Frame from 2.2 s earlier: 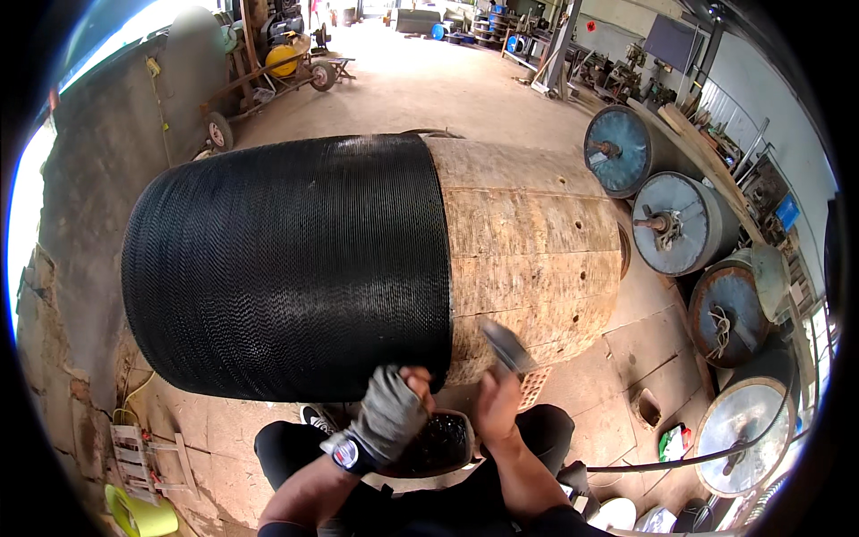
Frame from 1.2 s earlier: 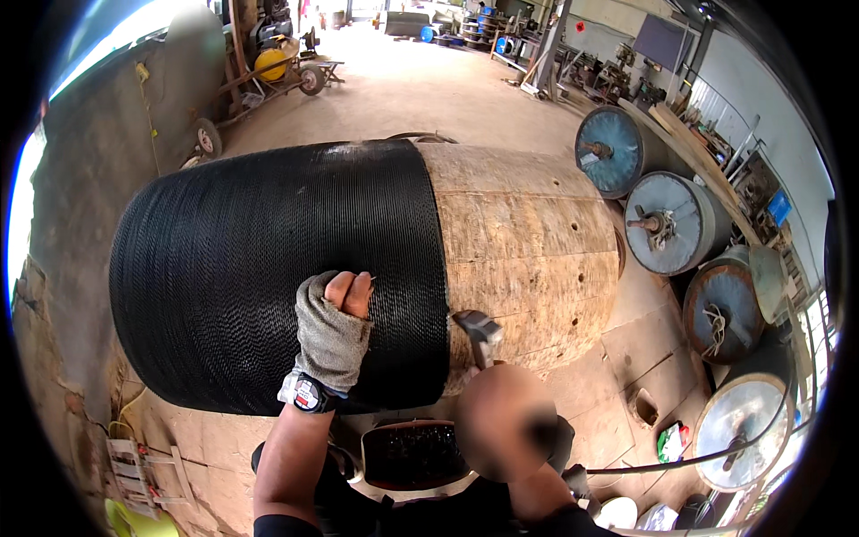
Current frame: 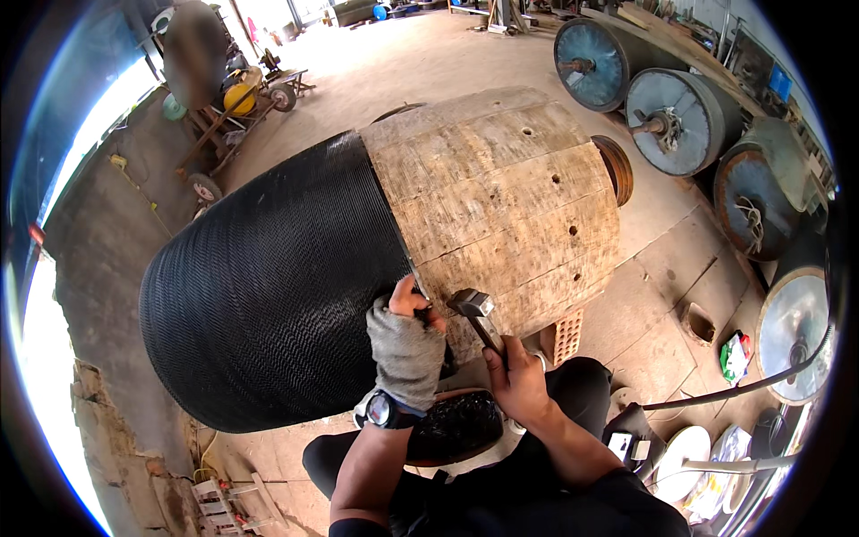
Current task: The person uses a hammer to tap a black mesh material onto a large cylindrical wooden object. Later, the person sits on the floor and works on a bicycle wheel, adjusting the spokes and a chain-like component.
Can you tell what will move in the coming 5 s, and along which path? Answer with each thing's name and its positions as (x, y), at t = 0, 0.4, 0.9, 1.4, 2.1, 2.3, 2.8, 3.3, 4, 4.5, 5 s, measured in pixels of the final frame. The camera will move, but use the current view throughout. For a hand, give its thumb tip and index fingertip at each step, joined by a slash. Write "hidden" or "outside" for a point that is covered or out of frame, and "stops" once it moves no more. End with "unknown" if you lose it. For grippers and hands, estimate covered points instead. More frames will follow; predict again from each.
steel-headed hammer: (481, 322) (489, 325) (486, 322) (572, 359) (569, 360) (485, 329) (519, 329) (516, 331) (496, 350) (489, 356) (533, 373)
large wooden drum partly wrapped in black mesh: (383, 255) (380, 258) (368, 262) (368, 262) (368, 262) (365, 266) (365, 262) (375, 266) (397, 275) (395, 277) (388, 281)
left hand: (430, 317)/(413, 279) (441, 316)/(408, 273) (499, 419)/(489, 413) (497, 410)/(487, 410) (429, 371)/(429, 357) (361, 320)/(359, 292) (363, 311)/(356, 282) (356, 308)/(354, 275) (444, 355)/(441, 333) (459, 350)/(440, 319) (474, 393)/(458, 367)
right hand: (488, 354)/(502, 349) (489, 353)/(502, 347) (496, 354)/(504, 346) (501, 354)/(505, 353) (517, 358)/(510, 355) (491, 358)/(501, 352) (496, 353)/(505, 345) (501, 361)/(506, 346) (503, 380)/(514, 373) (501, 384)/(512, 373) (512, 385)/(524, 372)

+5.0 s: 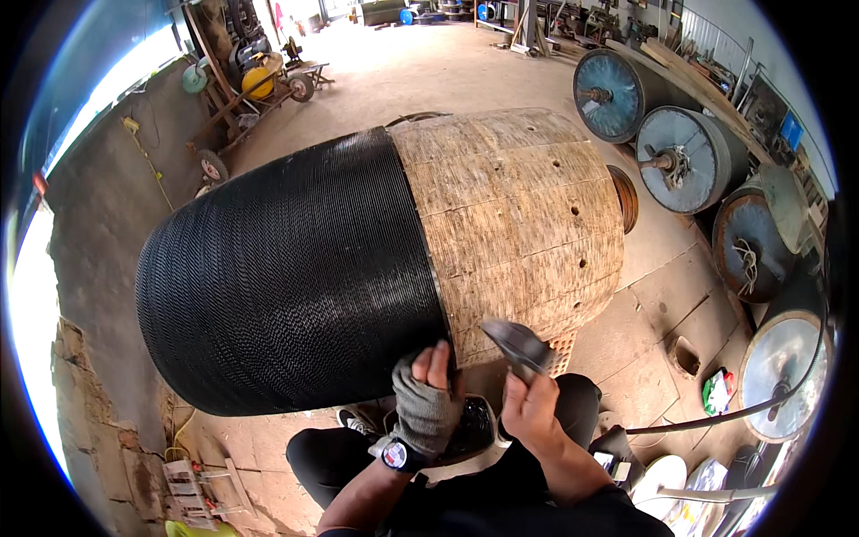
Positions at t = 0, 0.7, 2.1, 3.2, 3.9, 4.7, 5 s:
steel-headed hammer: (521, 360) (552, 369) (548, 365) (490, 354) (495, 356) (524, 370) (524, 371)
large wooden drum partly wrapped in black mesh: (384, 258) (384, 258) (381, 259) (396, 268) (405, 274) (394, 279) (394, 279)
left hand: (456, 378)/(443, 346) (480, 416)/(470, 417) (379, 291)/(381, 259) (367, 280)/(374, 262) (450, 351)/(449, 327) (464, 380)/(448, 346) (489, 441)/(481, 431)
right hand: (498, 371)/(511, 359) (502, 370)/(506, 366) (514, 366)/(511, 359) (490, 375)/(502, 369) (500, 385)/(510, 380) (510, 388)/(521, 375) (512, 389)/(515, 382)

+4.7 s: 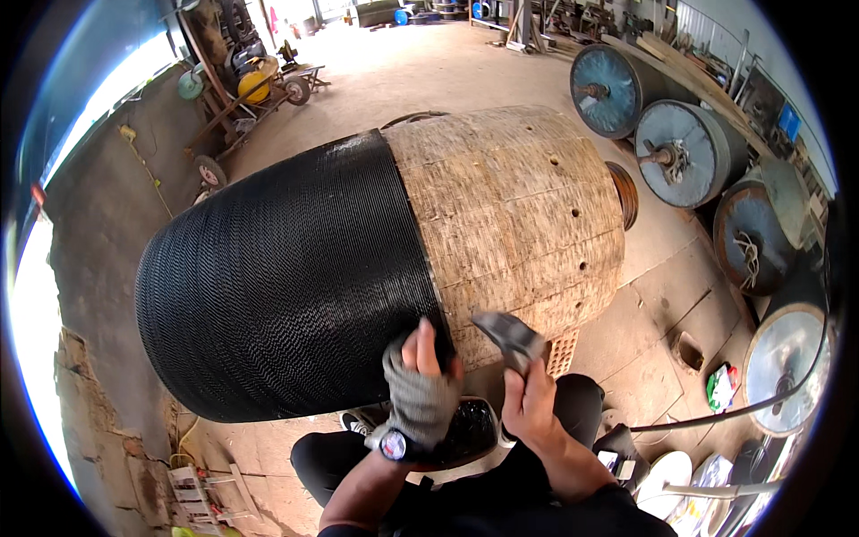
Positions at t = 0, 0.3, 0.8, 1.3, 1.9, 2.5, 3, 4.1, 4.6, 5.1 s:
steel-headed hammer: (513, 349) (513, 351) (483, 337) (508, 345) (490, 328) (496, 326) (492, 354) (501, 358) (493, 352) (507, 358)
large wooden drum partly wrapped in black mesh: (383, 259) (383, 259) (383, 259) (383, 259) (377, 262) (384, 264) (397, 269) (388, 279) stops
left hand: (449, 362)/(427, 322) (482, 433)/(474, 422) (483, 420)/(476, 422) (468, 407)/(463, 410) (353, 286)/(359, 262) (345, 278)/(349, 255) (382, 308)/(388, 291) (459, 372)/(439, 333) (494, 437)/(486, 435) (498, 430)/(490, 428)
right hand: (497, 370)/(510, 355) (500, 371)/(504, 364) (491, 364)/(498, 358) (506, 373)/(507, 369) (497, 362)/(506, 357) (497, 359)/(506, 349) (494, 381)/(507, 375) (509, 387)/(516, 376) (504, 381)/(508, 374) (511, 388)/(516, 385)

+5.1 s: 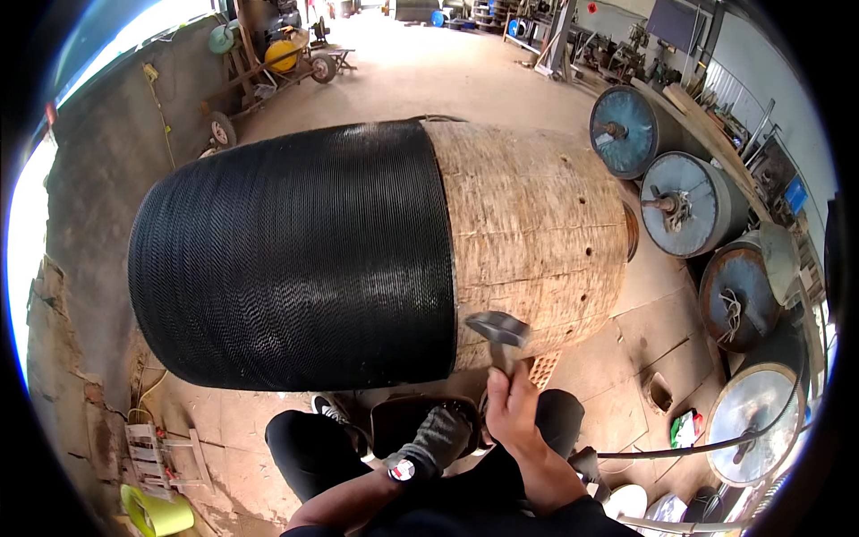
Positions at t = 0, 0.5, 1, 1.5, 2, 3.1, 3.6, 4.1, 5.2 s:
steel-headed hammer: (499, 342) (560, 394) (488, 330) (536, 373) (489, 347) (499, 369) (492, 361) (555, 412) (547, 403)
large wooden drum partly wrapped in black mesh: (385, 252) (385, 252) (385, 251) (393, 250) (396, 259) (407, 268) (397, 273) stops
left hand: (471, 423)/(463, 420) (473, 419)/(465, 411) (366, 299)/(384, 273) (367, 284)/(379, 262) (354, 271)/(361, 249) (458, 346)/(454, 310) (469, 435)/(465, 427) (478, 440)/(468, 436) (390, 304)/(400, 286)
right hand: (499, 372)/(503, 372) (512, 376)/(511, 373) (495, 364)/(500, 361) (502, 368)/(507, 361) (486, 371)/(498, 370) (494, 391)/(507, 386) (492, 394)/(503, 390) (512, 400)/(511, 390) (511, 395)/(512, 395)

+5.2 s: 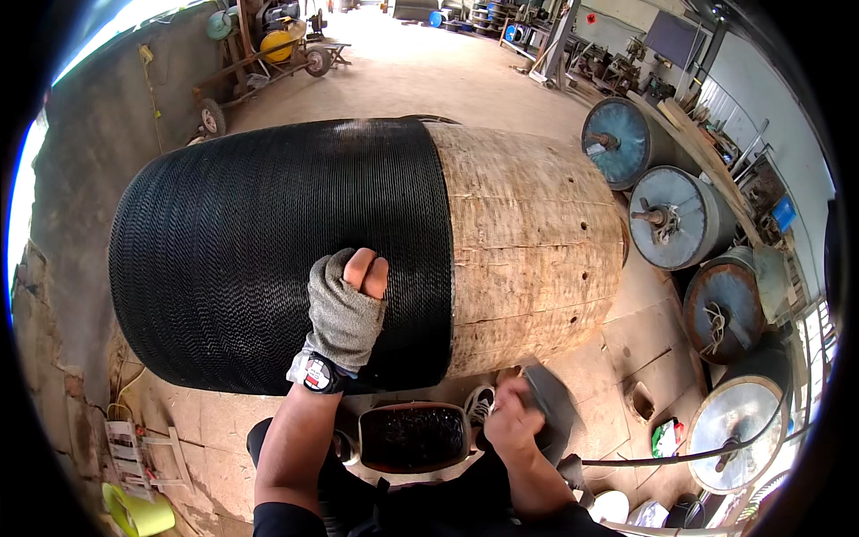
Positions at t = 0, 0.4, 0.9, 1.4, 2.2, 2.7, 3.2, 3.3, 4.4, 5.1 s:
steel-headed hammer: (540, 396) (480, 344) (522, 378) (481, 370) (495, 377) (475, 370) (487, 359) (507, 371) (481, 365) (478, 368)
large wooden drum partly wrapped in black mesh: (378, 252) (376, 256) (385, 262) (398, 268) (384, 273) stops
left hand: (373, 281)/(385, 259) (363, 275)/(378, 249) (360, 259)/(375, 235) (442, 360)/(455, 345) (450, 368)/(442, 326) (455, 443)/(448, 439) (449, 443)/(443, 440) (453, 443)/(445, 442) (460, 449)/(451, 442) (392, 357)/(400, 344)
right hand: (501, 387)/(501, 387) (484, 375)/(495, 358) (495, 387)/(501, 368) (478, 398)/(488, 397) (486, 402)/(499, 398) (477, 398)/(488, 396) (492, 393)/(501, 393) (499, 396)/(507, 394) (494, 396)/(499, 398) (485, 400)/(498, 393)

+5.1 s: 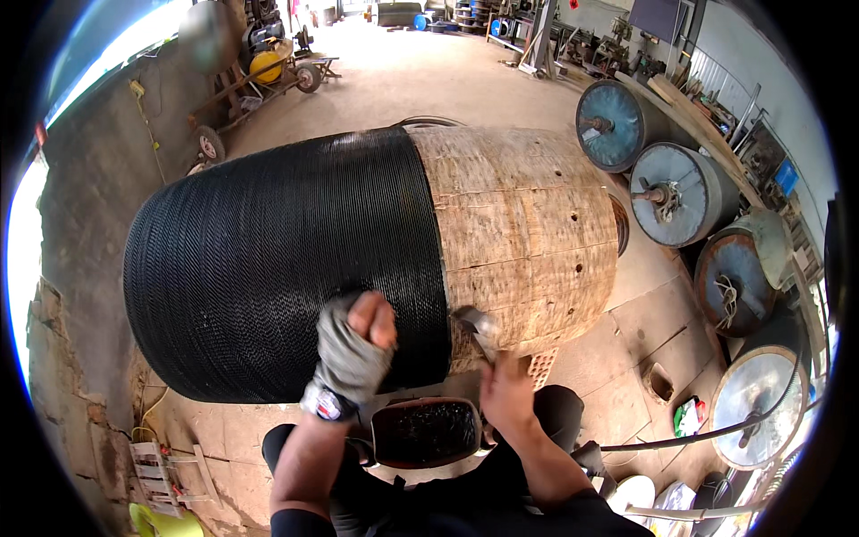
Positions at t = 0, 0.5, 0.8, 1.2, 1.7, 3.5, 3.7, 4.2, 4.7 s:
steel-headed hammer: (479, 336) (498, 348) (495, 338) (522, 324) (516, 210) (485, 171) (501, 170) stops
large wooden drum partly wrapped in black mesh: (378, 260) (379, 258) (379, 265) (379, 260) (377, 254) (362, 284) stops
left hand: (386, 326)/(390, 309) (354, 277)/(357, 257) (348, 263)/(352, 240) (350, 262)/(351, 234) (360, 330)/(368, 289) (420, 487)/(411, 470) (324, 524)/(317, 516) (222, 518)/(229, 520) outside
right hand: (491, 371)/(504, 363) (494, 377)/(504, 370) (491, 365)/(505, 363) (515, 355)/(523, 360) (515, 231)/(530, 219) (506, 203)/(516, 175) (481, 215)/(488, 178) (338, 532)/(355, 513) (232, 493)/(252, 488)

